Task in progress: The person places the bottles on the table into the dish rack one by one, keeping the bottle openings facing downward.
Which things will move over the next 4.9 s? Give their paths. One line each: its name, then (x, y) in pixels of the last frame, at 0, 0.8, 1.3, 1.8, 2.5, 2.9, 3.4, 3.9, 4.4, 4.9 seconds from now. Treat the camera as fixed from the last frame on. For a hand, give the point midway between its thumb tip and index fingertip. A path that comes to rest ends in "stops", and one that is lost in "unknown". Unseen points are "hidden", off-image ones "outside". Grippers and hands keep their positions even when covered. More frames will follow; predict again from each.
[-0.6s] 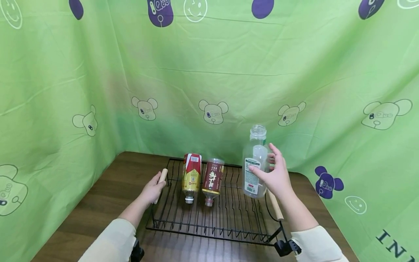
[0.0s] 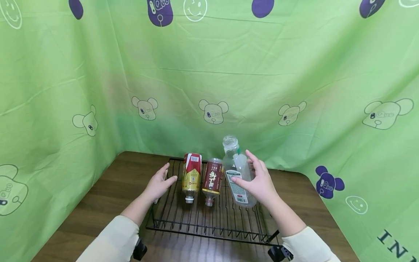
large clear bottle with green neck label: (238, 175) (224, 190) (220, 191) (219, 187) (220, 179) (221, 175) (224, 173) (228, 172) (236, 166) (251, 166)
left hand: (183, 169) (212, 166) (218, 172) (216, 178) (206, 176) (205, 175) (209, 178) (212, 181) (202, 173) (174, 170)
right hand: (251, 163) (231, 181) (228, 188) (231, 185) (259, 168) (262, 170) (264, 166) (268, 161) (275, 153) (281, 148)

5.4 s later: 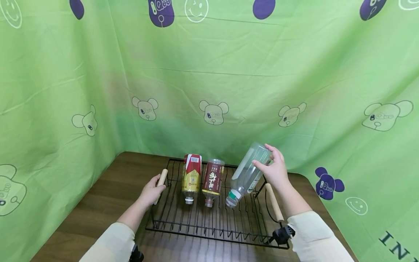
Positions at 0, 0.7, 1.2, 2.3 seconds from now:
large clear bottle with green neck label: (249, 173) (243, 177) (241, 176) (240, 176)
right hand: (271, 152) (262, 152) stops

